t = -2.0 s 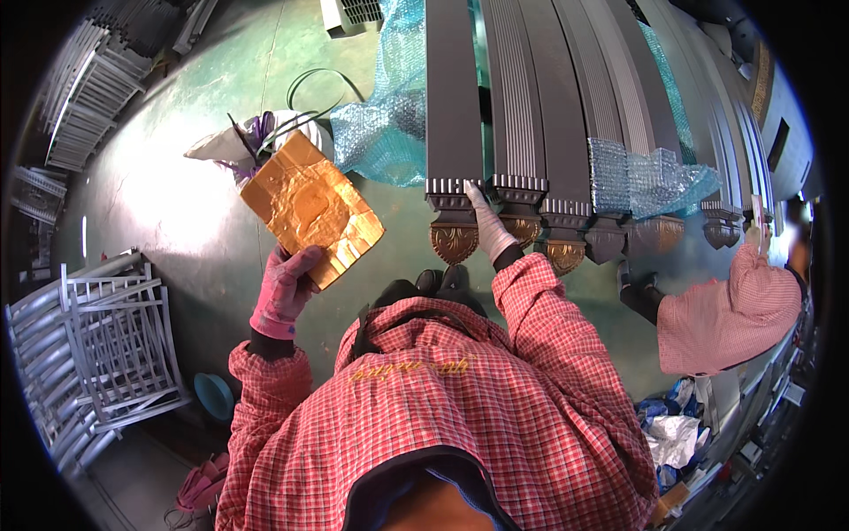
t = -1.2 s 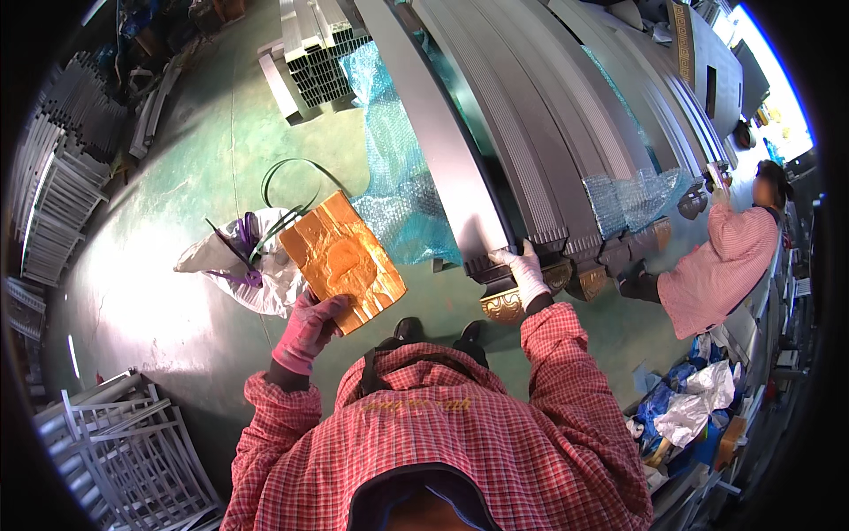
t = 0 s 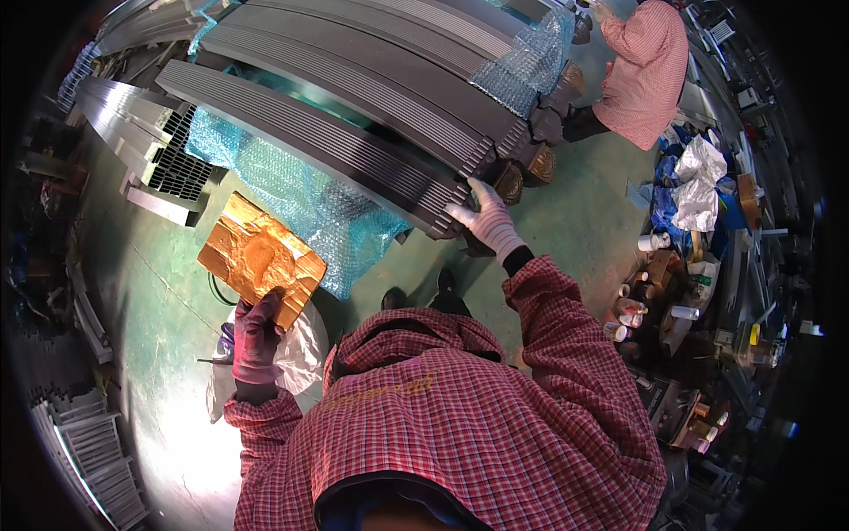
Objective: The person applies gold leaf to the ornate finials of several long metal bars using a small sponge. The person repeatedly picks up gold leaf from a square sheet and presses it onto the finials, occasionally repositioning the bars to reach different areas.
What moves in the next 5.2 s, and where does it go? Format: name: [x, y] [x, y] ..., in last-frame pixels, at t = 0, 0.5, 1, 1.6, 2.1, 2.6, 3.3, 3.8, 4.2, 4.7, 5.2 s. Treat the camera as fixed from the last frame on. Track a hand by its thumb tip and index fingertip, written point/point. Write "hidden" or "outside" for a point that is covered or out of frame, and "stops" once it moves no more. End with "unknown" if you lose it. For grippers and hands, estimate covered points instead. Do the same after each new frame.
square gold leaf sheet: [261, 258] [288, 229] [309, 230] [309, 224] [322, 205] [333, 205] [340, 205] [403, 183] [479, 178] [492, 193] [541, 173]
small yellow sponge: hidden hidden hidden hidden hidden hidden hidden hidden hidden [562, 168] [602, 128]
long grey metal bar with finial: [318, 147] [335, 134] stops
long grey metal bar with finial: [352, 93] [354, 94] [358, 102] [355, 103] [364, 108] stops
long grey metal bar with finial: [391, 73] [391, 73] [391, 73] [391, 73] [389, 75] [385, 82] [381, 85] [375, 89] [395, 88] stops
left hand: [269, 296]/[268, 280] [294, 270]/[294, 253] [319, 274]/[318, 256] [322, 263]/[318, 247] [330, 245]/[326, 230] [346, 244]/[336, 224] [356, 245]/[342, 225] [414, 229]/[405, 211] [484, 214]/[477, 204] [496, 232]/[493, 220] [553, 201]/[539, 185]
right hand: [452, 209]/[472, 178] [506, 181]/[492, 183] [484, 190]/[488, 178] [469, 212]/[497, 173] [540, 166]/[525, 169] [530, 174]/[527, 161] [517, 184]/[535, 148] [530, 168]/[536, 153] [506, 179]/[474, 176] [560, 182]/[560, 158] [605, 141]/[599, 113]

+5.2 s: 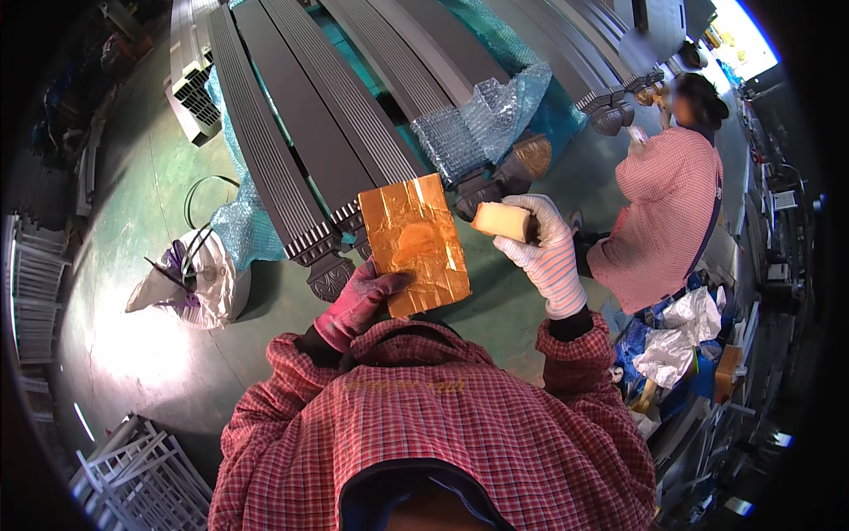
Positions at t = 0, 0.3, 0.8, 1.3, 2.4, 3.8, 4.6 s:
square gold leaf sheet: [414, 244] [422, 246] [407, 249] [423, 241] [355, 256] [326, 276] [326, 267]
small yellow sponge: [503, 222] [474, 218] [447, 233] [460, 226] [514, 186] [499, 192] [488, 226]
left hand: [404, 278]/[411, 255] [414, 278]/[417, 251] [399, 280]/[403, 252] [419, 273]/[418, 242] [360, 288]/[353, 272] [331, 308]/[329, 295] [324, 300]/[325, 285]
right hand: [498, 240]/[508, 203] [470, 237]/[472, 185] [438, 253]/[443, 197] [461, 236]/[460, 204] [503, 194]/[513, 175] [489, 200]/[495, 183] [488, 235]/[496, 220]

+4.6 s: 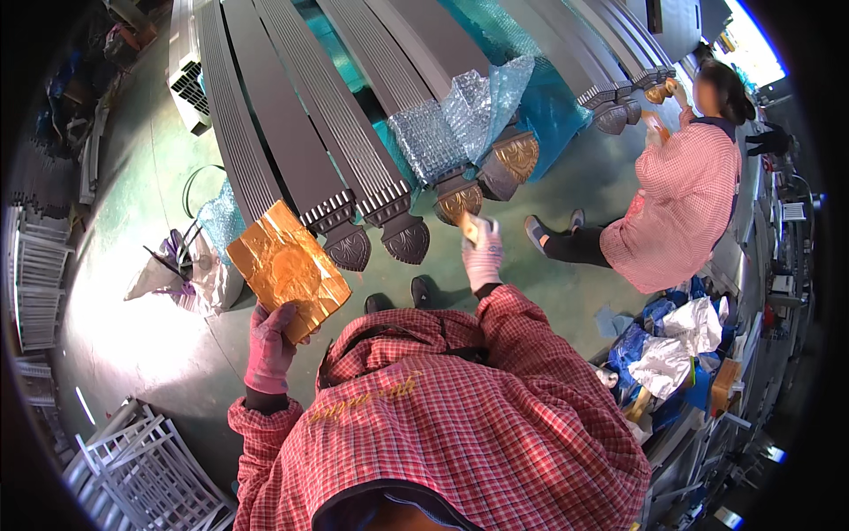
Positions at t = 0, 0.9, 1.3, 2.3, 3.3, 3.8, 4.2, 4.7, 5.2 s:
square gold leaf sheet: [288, 271] [291, 271] [291, 270] [271, 279] [255, 285] [278, 274] [255, 276] [258, 286] [217, 292]
small yellow sponge: [470, 227] [445, 197] [469, 227] [408, 237] [431, 228] [412, 256] [446, 261] [263, 284] [380, 240]
left hand: [284, 304]/[288, 289] [289, 304]/[290, 289] [291, 304]/[293, 289] [273, 310]/[271, 292] [254, 318]/[257, 306] [272, 307]/[273, 288] [249, 308]/[252, 284] [251, 314]/[259, 284] [215, 317]/[217, 298]
right hand: [469, 237]/[478, 221] [456, 201]/[460, 185] [470, 237]/[474, 216] [416, 243]/[417, 223] [432, 240]/[431, 221] [424, 270]/[424, 248] [440, 265]/[449, 251] [271, 292]/[262, 262] [383, 246]/[385, 227]

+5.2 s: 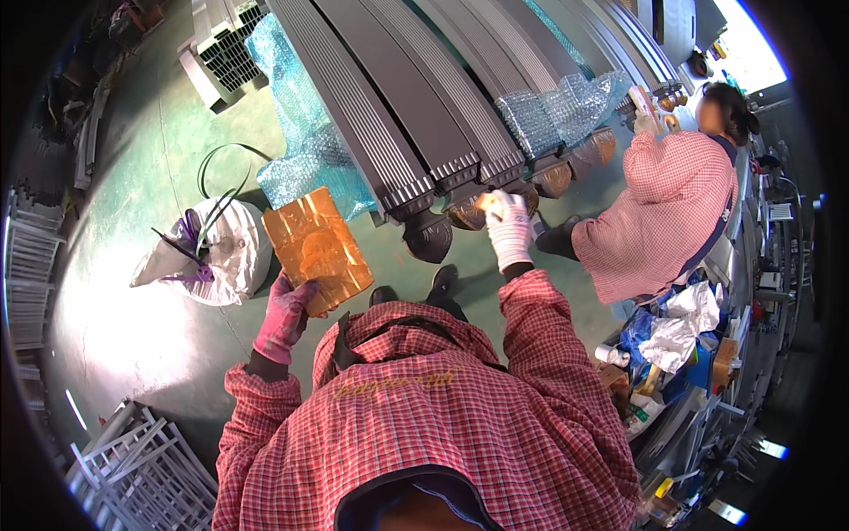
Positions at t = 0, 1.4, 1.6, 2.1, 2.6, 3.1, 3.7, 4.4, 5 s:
square gold leaf sheet: [317, 251] [329, 232] [351, 229] [368, 248] [281, 265] [282, 266] [290, 247] [280, 245] [283, 235]
small yellow sponge: [490, 204] [491, 221] [505, 216] [389, 242] [453, 222] [413, 240] [441, 247] [437, 264] [423, 228]
left hand: [315, 281]/[312, 259] [324, 265]/[322, 244] [347, 268]/[344, 238] [370, 288]/[365, 247] [287, 299]/[281, 275] [288, 300]/[281, 278] [294, 282]/[287, 258] [276, 282]/[273, 263] [281, 273]/[277, 251]
right hand: [492, 210]/[495, 192] [489, 229]/[497, 215] [495, 223]/[510, 206] [393, 252]/[387, 233] [457, 231]/[456, 217] [432, 246]/[432, 229] [445, 260]/[447, 239] [442, 276]/[449, 257] [440, 238]/[439, 211]

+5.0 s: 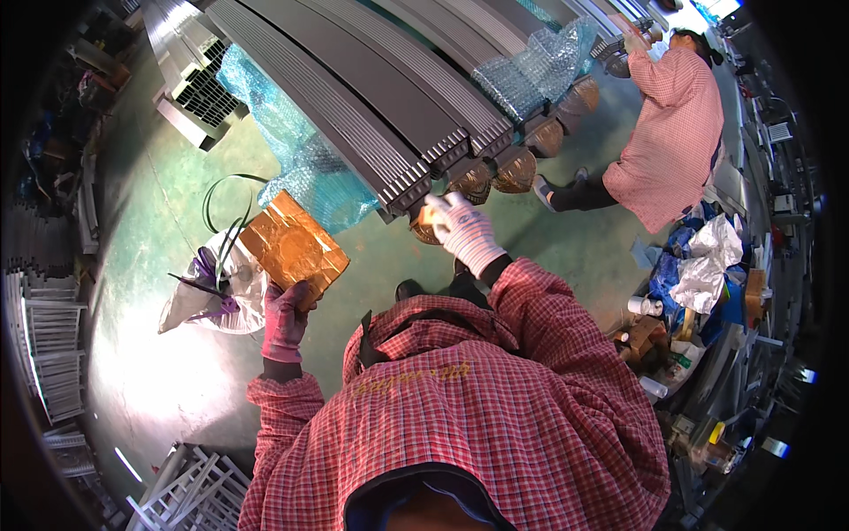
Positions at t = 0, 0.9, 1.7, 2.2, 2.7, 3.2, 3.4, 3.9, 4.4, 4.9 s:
square gold leaf sheet: [293, 248] [369, 197] [466, 125] [459, 116] [506, 109] [524, 112] [561, 114] [581, 122] [557, 124] [551, 118]
small yellow sponge: [428, 214] [473, 168] hidden hidden hidden hidden hidden [585, 114] [598, 99] [591, 94]
long grey metal bar with finial: [502, 7] [502, 7] outside outside [550, 12] stops
piece of blue bubble wrap: [557, 56] [557, 56] [557, 56] [557, 56] [599, 54] [584, 156] hidden hidden hidden hidden
left hand: [298, 284]/[291, 264] [372, 241]/[364, 215] [484, 163]/[468, 143] [485, 152]/[465, 133] [530, 139]/[512, 130] [543, 147]/[529, 128] [572, 146]/[560, 126] [587, 150]/[576, 132] [571, 152]/[555, 132] [566, 142]/[547, 125]
right hand: [447, 219]/[440, 193] [476, 180]/[482, 156] [551, 108]/[570, 77] [583, 92]/[577, 90] [575, 95]/[573, 64] [576, 196]/[571, 185] [592, 149]/[571, 127] [590, 124]/[585, 114] [599, 99]/[599, 90] [589, 102]/[588, 86]

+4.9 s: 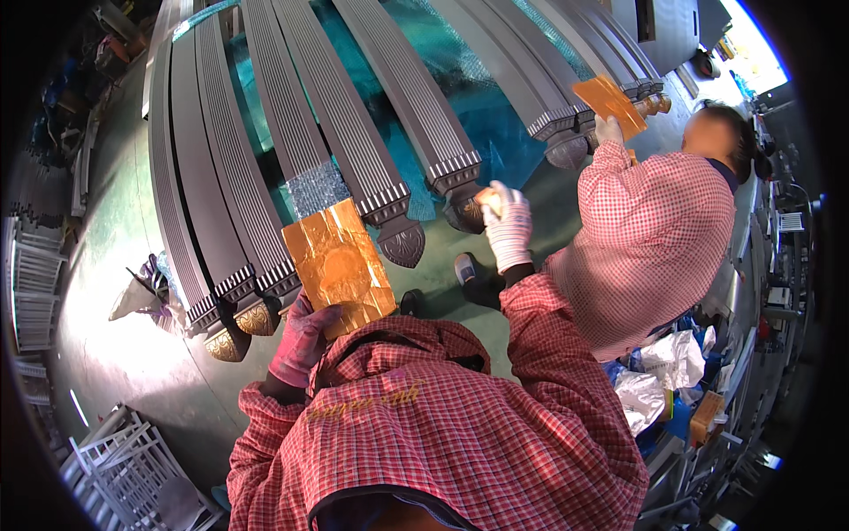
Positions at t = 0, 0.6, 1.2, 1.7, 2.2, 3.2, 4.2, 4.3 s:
square gold leaf sheet: [338, 268] [319, 269] [364, 254] [334, 258] [313, 255] [314, 247] [333, 267] [337, 268]
small yellow sponge: [488, 200] [478, 200] [367, 256] [490, 203] [500, 193] [504, 237] [507, 202] [508, 201]
left hand: [336, 310]/[332, 276] [321, 314]/[316, 282] [369, 295]/[360, 256] [335, 296]/[330, 265] [313, 289]/[309, 269] [311, 286]/[309, 264] [332, 309]/[327, 280] [336, 310]/[330, 281]
right hand: [483, 211]/[485, 188] [476, 210]/[476, 183] [380, 258]/[368, 222] [479, 211]/[485, 187] [499, 198]/[501, 177] [496, 237]/[505, 223] [511, 209]/[515, 186] [507, 211]/[517, 186]

